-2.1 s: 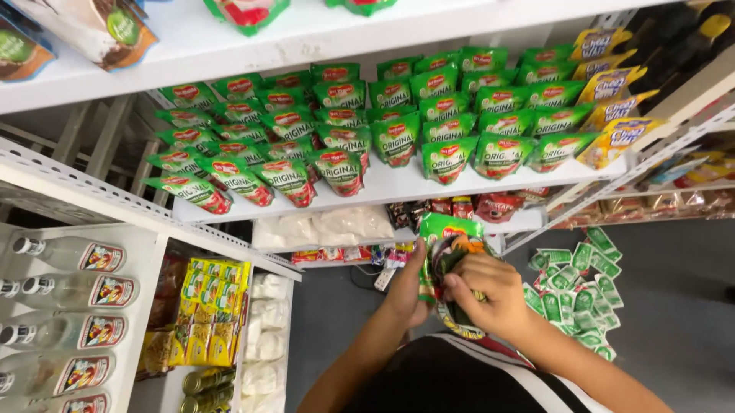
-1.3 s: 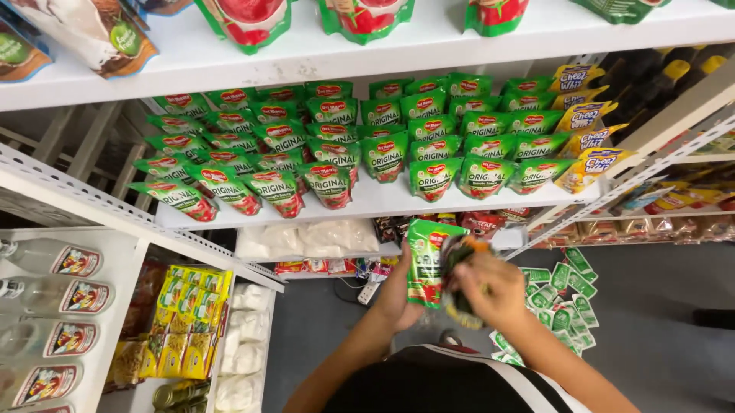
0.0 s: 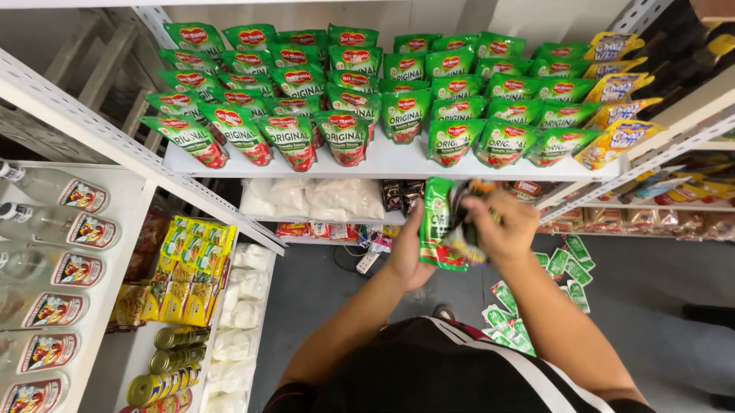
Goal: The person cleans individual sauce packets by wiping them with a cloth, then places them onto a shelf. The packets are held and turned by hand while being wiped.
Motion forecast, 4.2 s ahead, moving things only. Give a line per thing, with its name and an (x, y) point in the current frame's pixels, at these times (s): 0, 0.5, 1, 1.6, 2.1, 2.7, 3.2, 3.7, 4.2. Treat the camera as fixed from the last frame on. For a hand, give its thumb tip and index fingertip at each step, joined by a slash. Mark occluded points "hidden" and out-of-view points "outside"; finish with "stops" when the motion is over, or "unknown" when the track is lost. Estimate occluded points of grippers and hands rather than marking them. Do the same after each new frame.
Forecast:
green tomato sauce pouch: (441, 225) (451, 235) (441, 226) (444, 222) (463, 221) (431, 233) (422, 218) (427, 207) (424, 207)
dark multicolored cloth: (471, 220) (481, 211) (473, 199) (462, 209) (501, 240) (454, 200) (431, 242) (449, 230) (452, 232)
left hand: (418, 201)/(458, 200) (427, 209)/(466, 210) (416, 199)/(455, 196) (427, 204)/(453, 192) (439, 203)/(453, 195) (432, 223)/(447, 212) (393, 198)/(426, 174) (402, 184)/(440, 172) (404, 181)/(443, 164)
right hand: (460, 204)/(468, 213) (472, 199)/(481, 215) (461, 187)/(476, 204) (432, 217)/(454, 229) (534, 187)/(514, 206) (457, 183)/(459, 196) (422, 246)/(434, 251) (435, 231)/(451, 241) (444, 221)/(455, 231)

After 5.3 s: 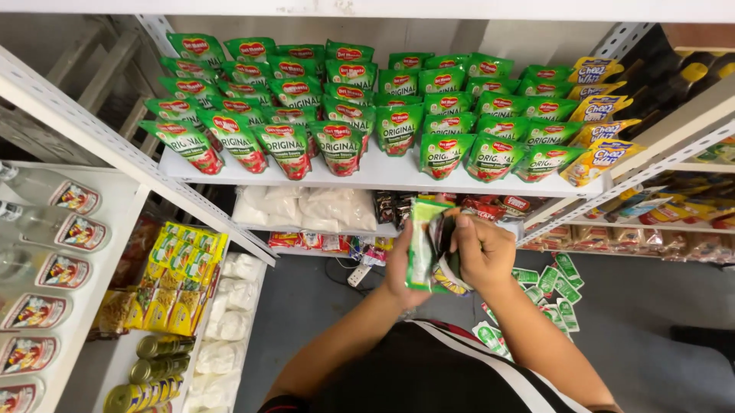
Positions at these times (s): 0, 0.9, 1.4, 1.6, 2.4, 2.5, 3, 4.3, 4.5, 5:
green tomato sauce pouch: (425, 244) (423, 237) (432, 241) (468, 238) (419, 243) (414, 246) (424, 239) (448, 274) (447, 232) (427, 232)
dark multicolored cloth: (451, 252) (458, 256) (466, 258) (448, 268) (452, 240) (441, 240) (448, 237) (458, 243) (449, 262) (438, 255)
left hand: (406, 216)/(443, 199) (395, 210)/(432, 194) (408, 212)/(446, 197) (436, 226)/(468, 225) (407, 212)/(441, 210) (406, 213)/(441, 211) (416, 214)/(449, 215) (436, 230)/(465, 229) (424, 215)/(453, 214) (408, 219)/(438, 212)
right hand: (461, 219)/(454, 244) (462, 222)/(460, 245) (474, 228)/(470, 249) (451, 254)/(456, 272) (442, 231)/(451, 244) (438, 231)/(446, 244) (446, 228)/(451, 240) (457, 225)/(461, 241) (439, 247)/(452, 266) (428, 243)/(443, 257)

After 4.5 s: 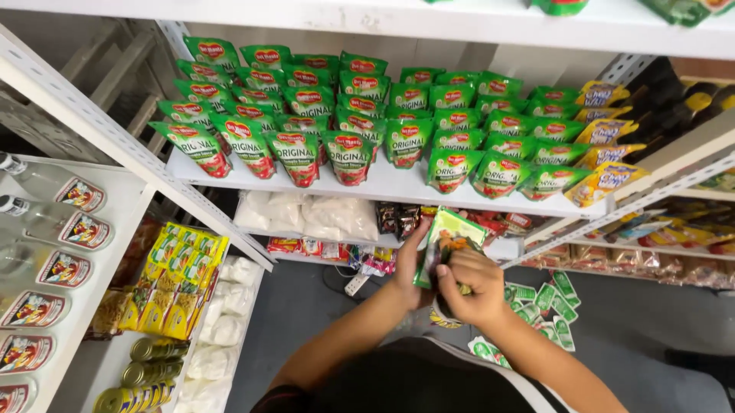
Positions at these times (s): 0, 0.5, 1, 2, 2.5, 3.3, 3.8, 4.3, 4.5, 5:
green tomato sauce pouch: (448, 244) (428, 243) (415, 243) (432, 238) (444, 250) (436, 214) (408, 213) (414, 230) (414, 228) (400, 228)
dark multicolored cloth: (450, 275) (439, 268) (445, 248) (466, 224) (467, 224) (452, 236) (427, 233) (446, 258) (454, 250) (452, 252)
left hand: (426, 226)/(455, 227) (410, 229)/(440, 224) (391, 219)/(421, 203) (415, 209)/(453, 207) (425, 214)/(460, 213) (411, 190)/(454, 195) (397, 199)/(426, 186) (402, 212)/(439, 209) (400, 214)/(431, 208) (386, 216)/(410, 205)
right hand: (441, 260)/(452, 279) (430, 255)/(444, 270) (431, 240)/(445, 254) (444, 215)/(457, 231) (459, 205)/(469, 222) (447, 232)/(463, 248) (413, 265)/(426, 220) (439, 274)/(453, 239) (443, 267)/(459, 237) (443, 268)/(458, 240)

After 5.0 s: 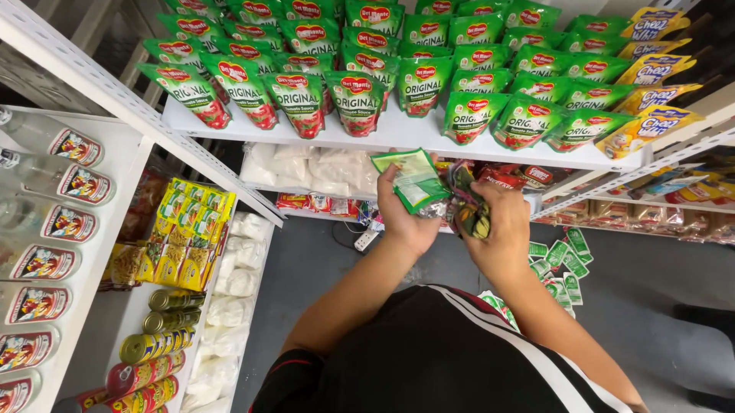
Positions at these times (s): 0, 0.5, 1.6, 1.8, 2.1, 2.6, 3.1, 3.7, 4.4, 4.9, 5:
green tomato sauce pouch: (411, 180) (408, 188) (421, 185) (416, 186) (403, 185) (405, 183) (441, 201) (435, 218) (438, 212) (436, 221) (436, 223)
dark multicolored cloth: (467, 204) (449, 249) (463, 239) (459, 238) (451, 233) (451, 237) (493, 201) (456, 206) (477, 207) (472, 208) (459, 207)
left hand: (397, 168)/(423, 155) (386, 179)/(413, 157) (399, 170)/(404, 150) (398, 176)/(417, 163) (384, 173)/(406, 160) (389, 171)/(393, 151) (423, 183)/(439, 176) (416, 186)/(452, 184) (412, 180)/(454, 173) (411, 189)/(449, 183) (418, 190)/(453, 191)
right hand: (458, 221)/(475, 190) (445, 254)/(452, 222) (444, 247)/(460, 217) (442, 243)/(458, 214) (437, 242)/(451, 214) (438, 244)/(446, 214) (485, 206)/(507, 182) (450, 225)/(456, 205) (458, 231)/(465, 212) (454, 229)/(460, 210) (447, 223)/(453, 204)

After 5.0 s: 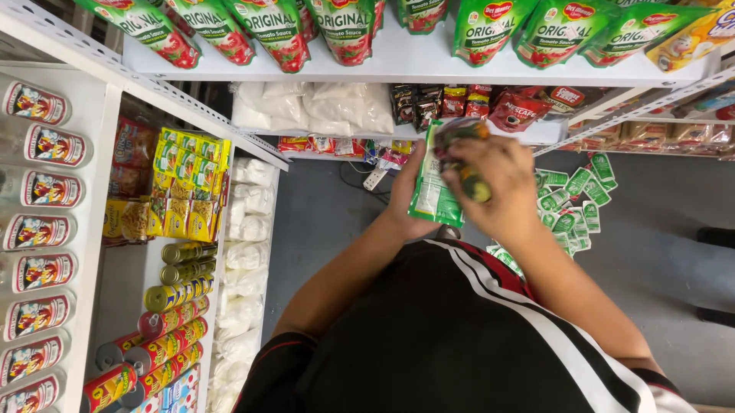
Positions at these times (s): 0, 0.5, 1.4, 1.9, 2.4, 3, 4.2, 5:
green tomato sauce pouch: (439, 176) (444, 174) (458, 178) (458, 170) (434, 146) (413, 103) (408, 65) (411, 57)
dark multicolored cloth: (464, 157) (463, 167) (480, 155) (480, 146) (461, 128) (436, 131) (432, 152) (419, 155)
left hand: (418, 139)/(458, 138) (421, 137)/(465, 134) (424, 151)/(462, 145) (425, 145)/(465, 128) (407, 119)/(445, 99) (401, 87)/(435, 81) (421, 76)/(408, 37) (416, 80)/(413, 42)
right hand: (450, 176)/(457, 155) (452, 185)/(458, 165) (465, 176)/(469, 155) (467, 171)/(473, 149) (451, 150)/(455, 128) (419, 152)/(423, 135) (419, 138)/(427, 104) (402, 139)/(424, 94)

